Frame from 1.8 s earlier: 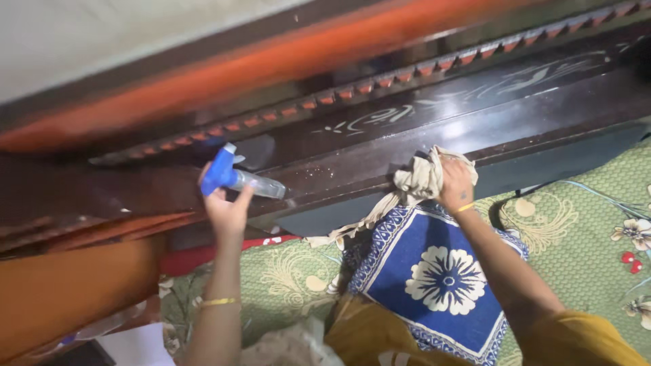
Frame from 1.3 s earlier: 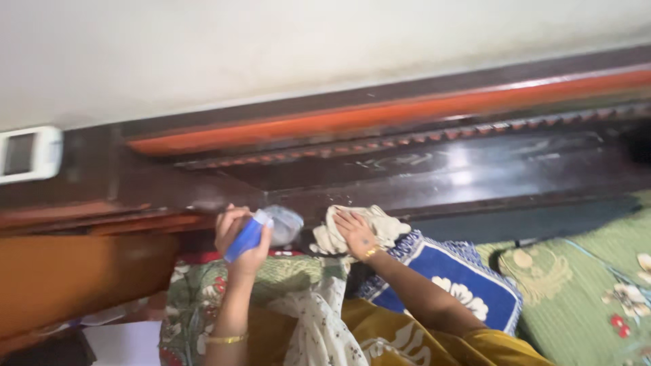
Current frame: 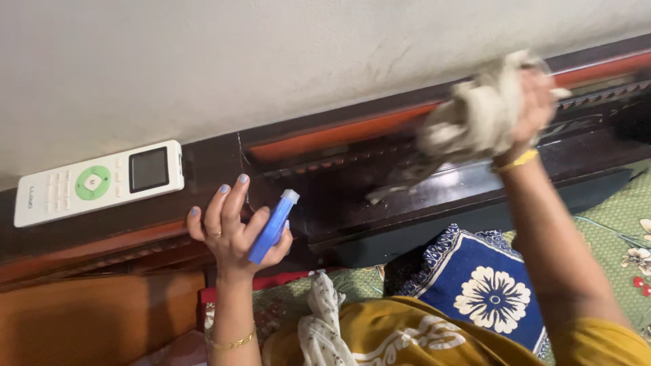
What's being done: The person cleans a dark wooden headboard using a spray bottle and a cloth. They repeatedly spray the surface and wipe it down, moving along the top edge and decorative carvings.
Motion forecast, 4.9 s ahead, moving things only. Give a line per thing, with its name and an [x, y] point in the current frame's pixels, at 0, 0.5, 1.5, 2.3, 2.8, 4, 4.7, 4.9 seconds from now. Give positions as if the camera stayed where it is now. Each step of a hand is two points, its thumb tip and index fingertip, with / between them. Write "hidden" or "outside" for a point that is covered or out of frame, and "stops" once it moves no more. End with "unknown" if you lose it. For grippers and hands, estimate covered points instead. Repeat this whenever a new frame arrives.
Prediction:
beige cleaning cloth: [478, 117] [364, 134] [457, 148] [373, 176] [481, 111] [542, 115] [378, 150] [476, 134]
left hand: [281, 217]/[265, 216] [284, 225]/[271, 224] [287, 216]/[272, 212] [289, 215]/[274, 214] [287, 215]/[272, 214] [288, 209]/[274, 209] stops
right hand: [476, 93]/[494, 79] [343, 140]/[376, 110] [438, 151]/[463, 130] [384, 167]/[386, 154] [442, 125]/[489, 96] [524, 102]/[556, 111] [374, 164]/[384, 154] [489, 114]/[546, 118]

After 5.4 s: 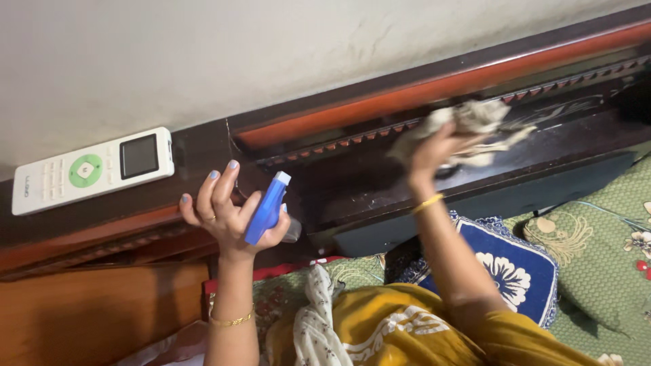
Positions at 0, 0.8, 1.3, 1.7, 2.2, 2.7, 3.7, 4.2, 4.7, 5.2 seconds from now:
clear spray bottle with blue trigger head: [269, 210] [268, 222] [265, 212] [268, 209] [271, 210] [271, 212] [267, 213] [271, 202] [281, 198] [277, 197]
beige cleaning cloth: [463, 130] [284, 172] [314, 203] [305, 181] [308, 193] [327, 172] [336, 183] [350, 176] [351, 181] [356, 185]
left hand: [280, 200]/[262, 203] [282, 217]/[272, 207] [272, 201]/[258, 197] [276, 200]/[260, 199] [280, 199]/[263, 197] [284, 203]/[264, 199] [278, 202]/[258, 200] [278, 194]/[263, 193] [290, 193]/[272, 189] [285, 194]/[265, 187]
right hand: [448, 123]/[489, 135] [268, 208]/[263, 175] [301, 208]/[302, 198] [301, 192]/[295, 180] [299, 196]/[296, 187] [316, 190]/[310, 177] [308, 204]/[303, 190] [309, 202]/[301, 191] [317, 212]/[307, 208] [307, 211]/[300, 203]

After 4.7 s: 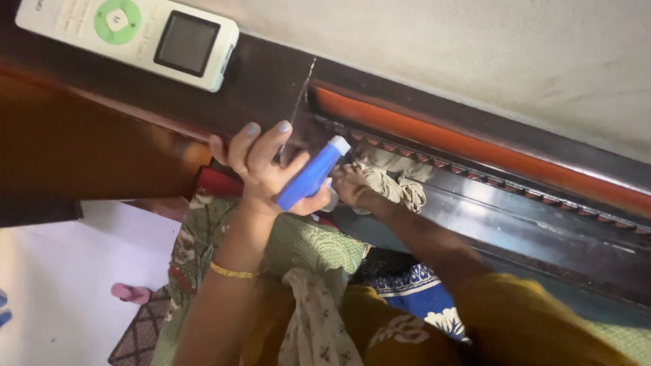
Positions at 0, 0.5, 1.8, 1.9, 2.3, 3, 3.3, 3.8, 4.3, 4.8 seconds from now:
clear spray bottle with blue trigger head: [312, 176] [309, 172] [238, 159] [243, 166] [283, 206] [322, 212] [321, 208] [315, 205] [346, 229] [443, 292]
beige cleaning cloth: [387, 186] [389, 194] [444, 229] [445, 227] [442, 224] [444, 224] [406, 202] [418, 207] [525, 239] [511, 241]
left hand: [324, 177]/[309, 161] [319, 175]/[304, 154] [221, 142]/[215, 124] [225, 153]/[221, 130] [282, 204]/[276, 186] [326, 222]/[329, 205] [328, 218]/[328, 202] [321, 214]/[324, 199] [347, 237]/[347, 225] [443, 303]/[451, 283]
right hand: [336, 194]/[330, 183] [328, 186]/[326, 175] [398, 221]/[409, 203] [399, 220]/[412, 201] [400, 216]/[409, 199] [397, 221]/[401, 209] [336, 191]/[331, 177] [358, 204]/[360, 183] [463, 232]/[467, 211] [461, 242]/[455, 227]

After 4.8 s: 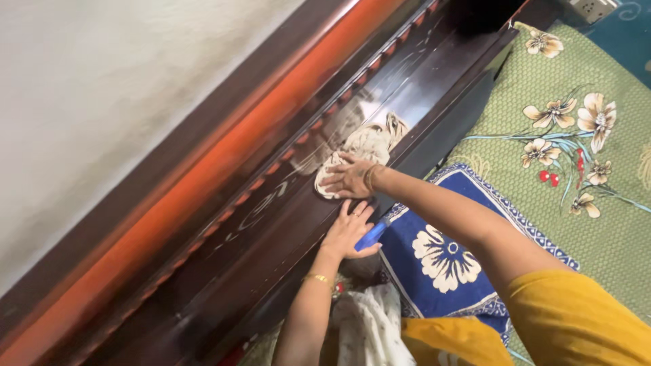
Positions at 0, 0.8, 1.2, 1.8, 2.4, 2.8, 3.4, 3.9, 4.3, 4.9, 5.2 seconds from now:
clear spray bottle with blue trigger head: [370, 241] [370, 230] [365, 222] [374, 217] [378, 222] [374, 225] [369, 216] [371, 227] [274, 365] outside outside
beige cleaning cloth: [361, 153] [415, 97] [436, 65] [415, 81] [377, 145] [441, 70] [372, 121] [344, 121] [283, 161] outside outside
left hand: [378, 249]/[369, 227] [377, 239]/[376, 212] [373, 229]/[373, 198] [382, 224]/[381, 196] [386, 228]/[383, 201] [381, 230]/[379, 207] [377, 224]/[376, 195] [379, 230]/[373, 208] [280, 364]/[273, 352] outside outside
right hand: [340, 195]/[327, 190] [385, 139]/[373, 131] [414, 90]/[413, 85] [406, 90]/[435, 43] [377, 147]/[380, 126] [429, 74]/[460, 24] [350, 139]/[386, 94] [325, 136]/[353, 102] [266, 162]/[268, 152] outside outside

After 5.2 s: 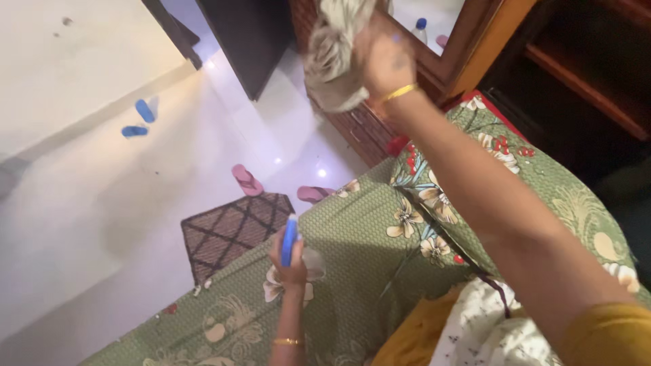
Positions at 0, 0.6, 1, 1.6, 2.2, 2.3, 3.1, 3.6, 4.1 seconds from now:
clear spray bottle with blue trigger head: [291, 245] [346, 247] [442, 275] outside outside outside outside outside outside
beige cleaning cloth: [338, 56] [398, 179] [534, 280] outside outside outside outside outside outside
left hand: [301, 241]/[293, 227] [353, 252]/[354, 235] [454, 282]/[457, 263] outside outside outside outside unknown
right hand: [371, 53]/[367, 37] [403, 117]/[386, 111] outside/[648, 271] outside outside outside outside outside outside

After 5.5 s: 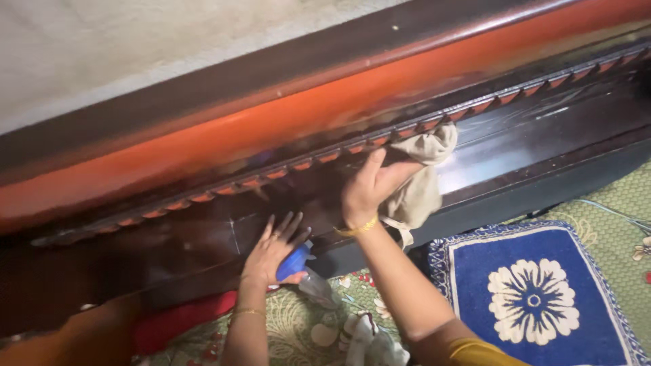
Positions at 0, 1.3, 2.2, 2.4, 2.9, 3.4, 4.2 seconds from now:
clear spray bottle with blue trigger head: [303, 272] [302, 271] [301, 276] [301, 278] [297, 278] [296, 285] [302, 280]
beige cleaning cloth: [419, 178] [417, 188] [306, 217] [324, 218] [391, 195] [298, 223] [346, 189]
left hand: [302, 279]/[308, 228] [302, 278]/[303, 233] [302, 281]/[299, 233] [301, 284]/[302, 235] [304, 285]/[305, 243] [303, 291]/[301, 245] [308, 285]/[310, 236]
right hand: [374, 149]/[414, 144] [465, 159]/[485, 147] [290, 242]/[282, 226] [327, 232]/[315, 208] [394, 218]/[391, 202] [301, 243]/[290, 227] [355, 210]/[347, 203]

